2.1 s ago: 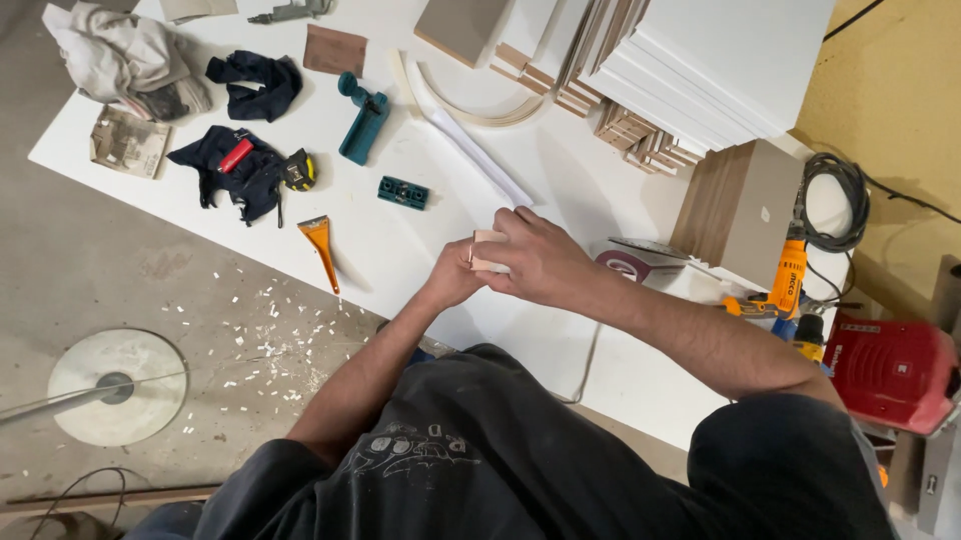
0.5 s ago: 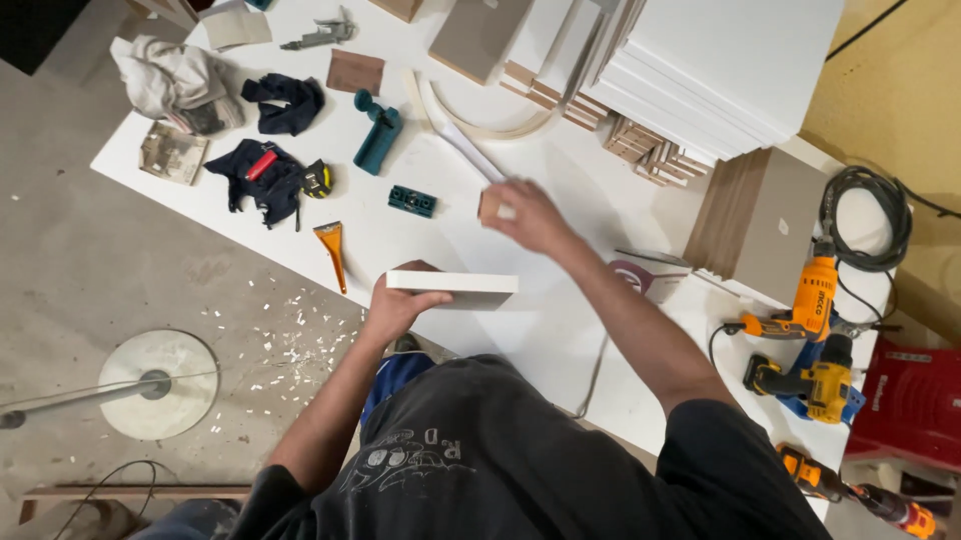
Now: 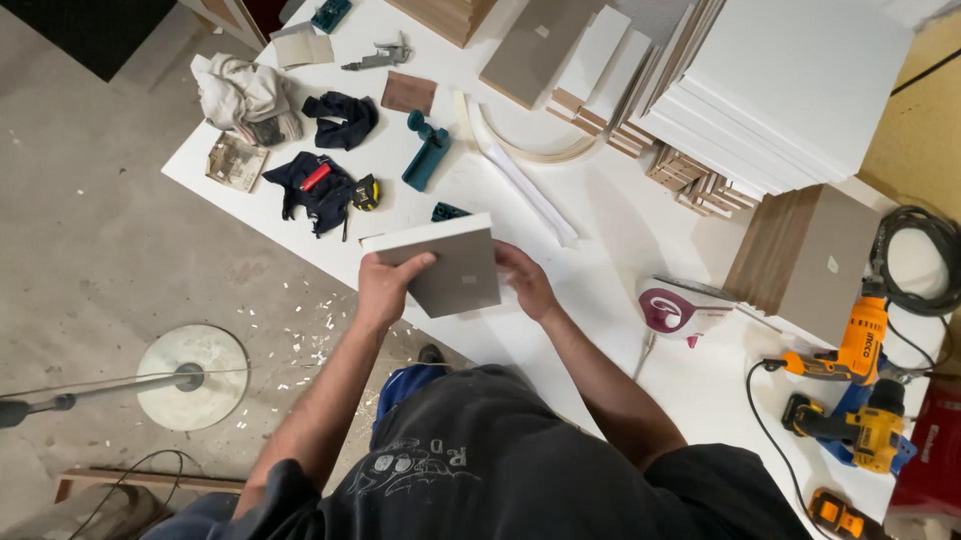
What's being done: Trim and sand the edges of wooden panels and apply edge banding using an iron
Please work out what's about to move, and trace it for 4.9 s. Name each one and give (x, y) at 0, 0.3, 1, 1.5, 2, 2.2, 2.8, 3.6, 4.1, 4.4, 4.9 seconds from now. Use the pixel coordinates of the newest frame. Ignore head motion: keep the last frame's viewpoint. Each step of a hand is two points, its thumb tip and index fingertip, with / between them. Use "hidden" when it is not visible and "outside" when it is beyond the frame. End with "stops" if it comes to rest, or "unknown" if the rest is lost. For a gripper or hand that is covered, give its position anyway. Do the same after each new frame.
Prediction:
gray laminated wooden panel: (443, 267) (534, 281) (532, 314) (550, 321) (537, 305) (555, 313) (561, 316) (552, 359) (555, 315) (555, 306) (536, 316)
teal end cutter with round knob: (426, 152) (423, 147) (534, 218) (598, 256) (605, 279) (609, 289) (617, 294) (550, 208) (544, 255) (544, 237) (595, 279)
left hand: (439, 260)/(423, 251) (431, 191)/(418, 171) (557, 211)/(535, 218) (601, 282)/(578, 236) (579, 295)/(576, 261) (580, 300)/(580, 269) (587, 304)/(582, 274) (564, 191)/(555, 204) (579, 205)/(544, 231) (572, 246)/(534, 230) (571, 302)/(563, 265)
right hand: (503, 270)/(491, 249) (558, 284)/(564, 278) (560, 320)/(570, 307) (576, 313)/(584, 303) (558, 299)/(564, 286) (569, 314)/(609, 288) (582, 325)/(629, 276) (548, 328)/(538, 342) (578, 297)/(602, 295) (584, 291)/(602, 288) (559, 314)/(601, 281)

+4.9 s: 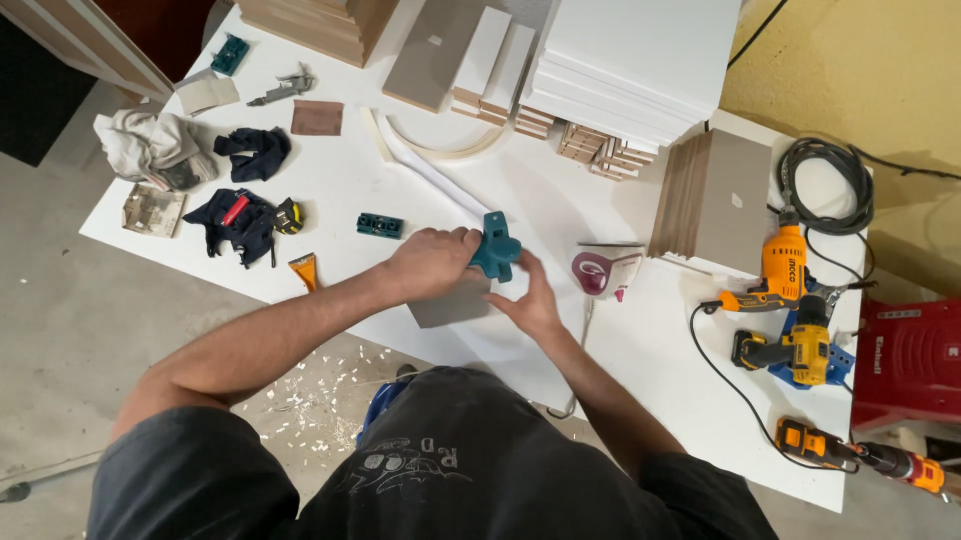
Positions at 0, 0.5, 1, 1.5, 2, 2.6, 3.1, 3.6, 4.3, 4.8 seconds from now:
gray laminated wooden panel: (453, 297) (454, 300) (446, 303) (465, 300) (488, 267) (497, 354) (490, 345) (479, 320) (484, 323) (486, 324)
teal end cutter with round knob: (491, 247) (494, 261) (483, 265) (318, 338) (309, 177) (331, 153) stops
small teal rectangular edge trimmer: (380, 225) (380, 225) (380, 225) (380, 225) (380, 225) (380, 225) (387, 226) (411, 298) (414, 390) (423, 389)
left hand: (480, 276)/(468, 243) (477, 285)/(475, 253) (482, 324)/(467, 256) (337, 311)/(336, 326) (317, 198)/(305, 189) (337, 187)/(326, 167) (386, 227)/(388, 225) (408, 296)/(416, 286) (480, 371)/(511, 359) (475, 372)/(505, 362)
right hand: (483, 294)/(514, 254) (495, 291)/(506, 266) (472, 306)/(476, 304) (490, 305)/(484, 291) (507, 280)/(511, 270) (473, 372)/(472, 373) (466, 343)/(463, 342) (431, 314)/(436, 308) (424, 397)/(434, 396) (433, 388)/(442, 394)

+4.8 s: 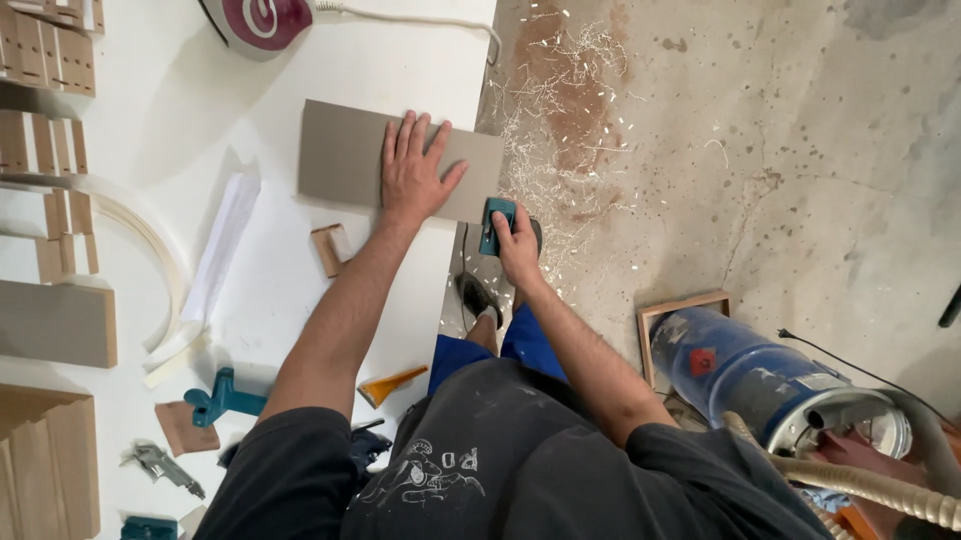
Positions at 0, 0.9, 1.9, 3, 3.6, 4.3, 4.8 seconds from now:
gray laminated wooden panel: (401, 160) (402, 167) (402, 195) stops
small wooden sanding block: (330, 249) (330, 249) (330, 249) (330, 249) (330, 249) (316, 264) (329, 413)
small teal rectangular edge trimmer: (497, 226) (561, 191) (521, 255) (524, 108) (485, 218) (305, 340) (312, 327)
small worn sandpaper scrap: (341, 243) (341, 243) (341, 243) (341, 243) (341, 243) (342, 339) (342, 400)
left hand: (467, 164)/(448, 125) (469, 236)/(481, 166) (481, 168)/(469, 149) (481, 181)/(467, 162) (484, 207)/(467, 172) (308, 334)/(277, 311) (326, 393)/(308, 383)
right hand: (494, 215)/(499, 201) (563, 167)/(563, 174) (523, 249)/(526, 231) (526, 96)/(527, 93) (479, 225)/(484, 204) (328, 283)/(317, 235) (328, 408)/(324, 392)

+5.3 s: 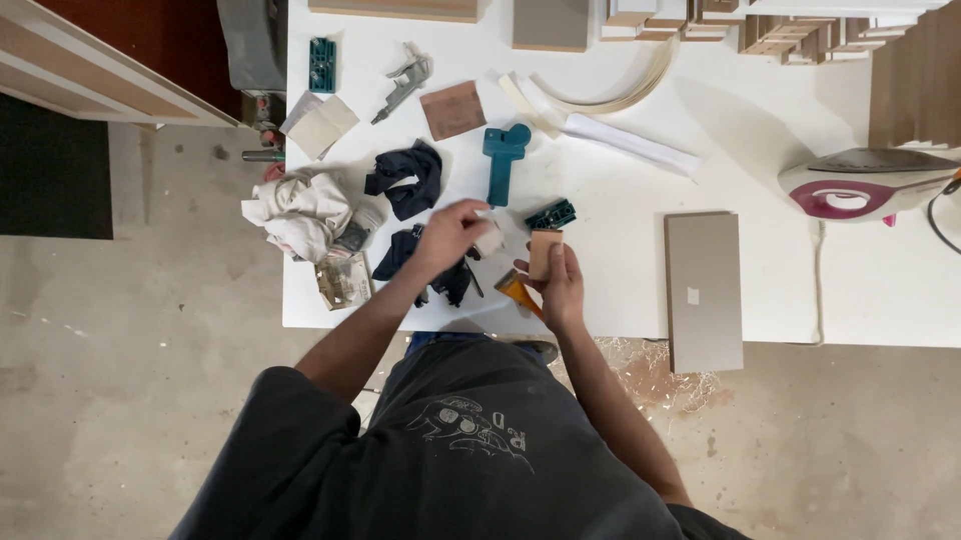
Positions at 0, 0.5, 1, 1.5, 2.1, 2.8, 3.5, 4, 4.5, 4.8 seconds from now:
small wooden sanding block: (545, 253) (557, 263) (587, 293) (587, 307) (536, 282) (564, 261) (654, 351) (644, 362) (649, 371) (676, 397)
small worn sandpaper scrap: (486, 237) (462, 191) (462, 191) (462, 191) (462, 191) (462, 191) (462, 191) (462, 191) (462, 191) hidden
pale sandpaper sheet with printed back: (323, 127) (328, 112) (520, 217) (578, 251) (463, 153) stops
gray sandpaper sheet with brown back: (297, 114) (297, 114) (297, 114) (297, 114) (282, 115) (539, 204) (701, 352) (687, 374) (679, 379) (706, 406)
left hand: (491, 230)/(487, 209) (329, 128)/(304, 102) (524, 195)/(510, 202) (559, 236)/(547, 235) (336, 102)/(319, 98) (520, 201)/(517, 192) (638, 325)/(643, 330) (632, 358)/(633, 348) (651, 377)/(653, 372) (730, 357)/(744, 339)
right hand: (557, 247)/(545, 240) (574, 258)/(559, 249) (591, 287)/(580, 254) (565, 325)/(583, 288) (519, 301)/(532, 262) (548, 281)/(568, 247) (626, 350)/(672, 338) (631, 374)/(697, 350) (639, 373)/(664, 366) (671, 395)/(696, 401)

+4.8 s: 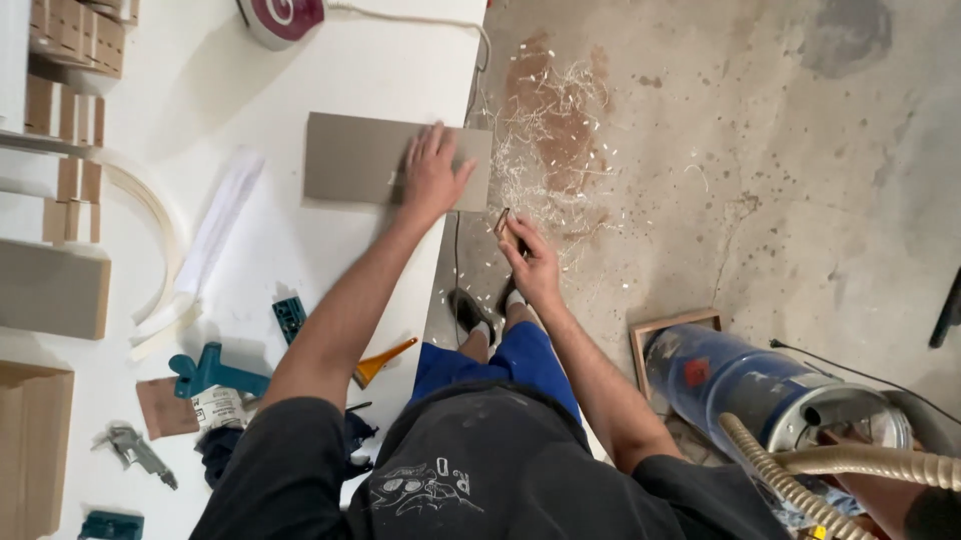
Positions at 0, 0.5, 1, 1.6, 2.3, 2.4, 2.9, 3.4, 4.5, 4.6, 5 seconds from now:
small wooden sanding block: (508, 234) (479, 216) (484, 200) (475, 217) (485, 209) (490, 151) (482, 201) (418, 260) stops
orange scraper: (381, 361) (381, 361) (381, 361) (381, 361) (381, 361) (381, 361) (381, 361) (378, 365) (471, 250) (471, 250) (481, 188)
gray sandpaper sheet with brown back: (508, 225) (485, 202) (488, 182) (478, 203) (488, 196) (493, 139) (485, 190) (422, 242) stops
right hand: (500, 245)/(509, 222) (474, 225)/(478, 208) (474, 200)/(478, 183) (474, 211)/(471, 197) (476, 206)/(479, 190) (479, 171)/(481, 154) (475, 202)/(474, 185) (384, 353)/(370, 317) (471, 253)/(466, 265) (471, 252)/(466, 263) (485, 191)/(475, 197)

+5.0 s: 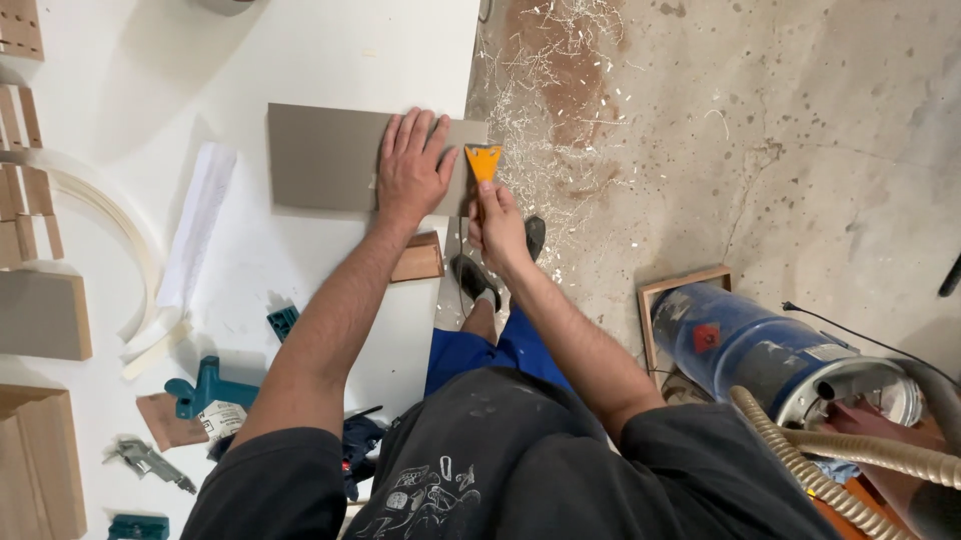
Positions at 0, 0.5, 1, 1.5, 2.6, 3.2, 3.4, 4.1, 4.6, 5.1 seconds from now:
small wooden sanding block: (416, 261) (416, 261) (416, 261) (416, 261) (416, 261) (416, 261) (405, 263) (507, 236) (487, 207) (494, 145)
orange scraper: (483, 174) (547, 191) (597, 240) (490, 298) (391, 323) stops
gray sandpaper sheet with brown back: (422, 246) (422, 246) (422, 246) (422, 246) (422, 246) (422, 246) (399, 249) (508, 232) (491, 202) (498, 139)
left hand: (458, 148)/(447, 118) (474, 154)/(468, 130) (613, 176)/(598, 190) (526, 212)/(512, 222) (403, 195)/(356, 146) (404, 194)/(356, 148) (404, 195)/(357, 145) (452, 154)/(425, 115) (456, 152)/(430, 117) (458, 148)/(431, 114)
right hand: (489, 182)/(477, 189) (553, 206)/(540, 198) (603, 259)/(591, 247) (500, 314)/(500, 295) (481, 123)/(479, 140) (431, 263)/(436, 234) (410, 289)/(397, 255) (505, 239)/(510, 219) (481, 216)/(490, 200) (483, 170)/(494, 153)

